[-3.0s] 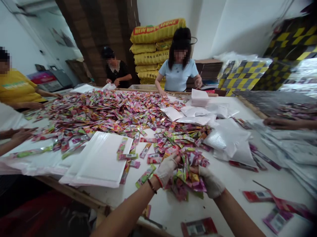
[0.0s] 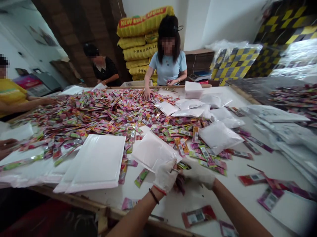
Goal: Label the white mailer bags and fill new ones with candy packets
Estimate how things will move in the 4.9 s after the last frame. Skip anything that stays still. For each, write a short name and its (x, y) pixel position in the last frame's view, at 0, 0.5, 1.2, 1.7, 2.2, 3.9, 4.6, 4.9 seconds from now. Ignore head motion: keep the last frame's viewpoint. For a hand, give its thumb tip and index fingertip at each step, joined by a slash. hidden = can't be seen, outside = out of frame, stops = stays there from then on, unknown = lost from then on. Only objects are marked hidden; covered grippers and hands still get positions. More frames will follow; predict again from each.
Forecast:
white bubble mailer: (155, 153) (148, 151) (149, 154) (148, 150) (164, 151) (158, 163) (158, 160) (161, 160)
bunch of candy packets: (180, 179) (177, 170) (180, 169) (180, 162) (180, 132) hidden hidden hidden
left hand: (177, 164)/(179, 163) (171, 158)/(173, 157) (171, 163)/(169, 160) (168, 150)/(167, 156) (166, 132)/(161, 139) (172, 164)/(171, 152) (168, 172)/(173, 162) (167, 174)/(173, 164)
right hand: (179, 167)/(179, 167) (180, 162)/(182, 162) (198, 172)/(198, 176) (187, 160)/(184, 151) (179, 130)/(183, 128) unknown

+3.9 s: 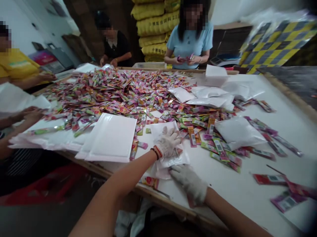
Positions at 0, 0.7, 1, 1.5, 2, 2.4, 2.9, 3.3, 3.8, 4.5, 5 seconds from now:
white bubble mailer: (168, 148) (169, 145) (172, 146) (170, 143) (170, 146) (263, 108) (313, 118) (313, 118) (313, 118) (313, 118) hidden
adhesive backing strip: hidden hidden (163, 219) (163, 200) stops
left hand: (182, 151)/(182, 139) (178, 157)/(184, 149) (176, 159)/(184, 151) (157, 165)/(158, 163) (162, 152)/(161, 147) (187, 138)/(186, 133) (209, 185)/(215, 176) (194, 143)/(194, 131) (174, 141)/(173, 142) (183, 133)/(184, 132) (180, 157)/(177, 155)

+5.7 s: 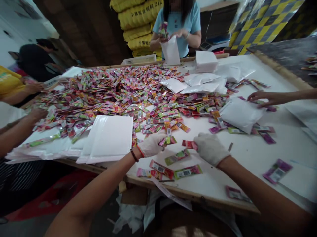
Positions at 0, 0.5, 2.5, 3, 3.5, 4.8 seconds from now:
bunch of candy packets: (177, 143) (177, 169) (189, 139) (173, 120) (176, 113) (180, 138)
left hand: (163, 148)/(168, 143) (159, 165)/(161, 165) (187, 146)/(187, 146) (179, 137)/(179, 132) (161, 123)/(163, 113) (176, 137)/(176, 135)
right hand: (197, 145)/(197, 146) (194, 167)/(192, 168) (194, 133)/(194, 132) (173, 117)/(172, 116) (180, 121)/(180, 120) (175, 142)/(177, 139)

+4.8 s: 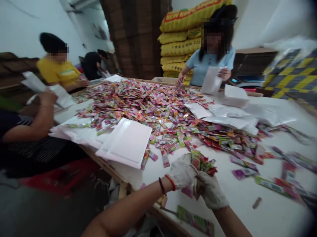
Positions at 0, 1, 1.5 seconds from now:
white bubble mailer: (130, 142) (178, 160) (171, 163)
bunch of candy packets: (201, 168) (208, 184) (206, 181)
left hand: (192, 164)/(192, 161) (206, 182)/(209, 180) (197, 173)/(198, 178)
right hand: (192, 169)/(193, 167) (210, 192)/(211, 176) (206, 185)/(202, 178)

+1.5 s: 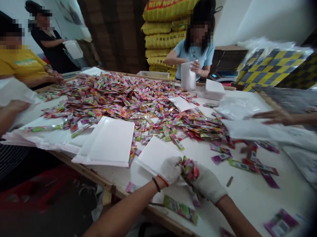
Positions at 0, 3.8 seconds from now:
white bubble mailer: (157, 158) (181, 159)
left hand: (181, 165)/(183, 169) (191, 167)/(195, 159)
right hand: (189, 174)/(186, 168) (189, 192)/(189, 194)

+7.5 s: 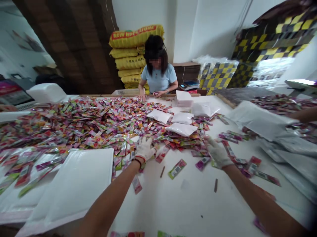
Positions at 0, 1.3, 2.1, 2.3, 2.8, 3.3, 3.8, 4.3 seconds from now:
bunch of candy packets: hidden hidden (184, 184) (185, 187) (210, 168) (179, 165) (190, 164) (191, 176)
handful of candy packets: hidden hidden (150, 167) (148, 165) (121, 164) (137, 185) (127, 185) (163, 179)
left hand: (155, 147)/(152, 143) (147, 159)/(145, 156) (147, 172)/(149, 167) (145, 169)/(146, 164) (130, 170)/(128, 166) (134, 191)/(134, 187) (126, 196)/(132, 178) (162, 184)/(164, 178)
right hand: (206, 140)/(202, 137) (178, 152)/(177, 148) (186, 190)/(184, 183) (189, 189)/(187, 186) (205, 166)/(208, 165) (175, 170)/(178, 172) (186, 173)/(185, 169) (191, 182)/(189, 176)

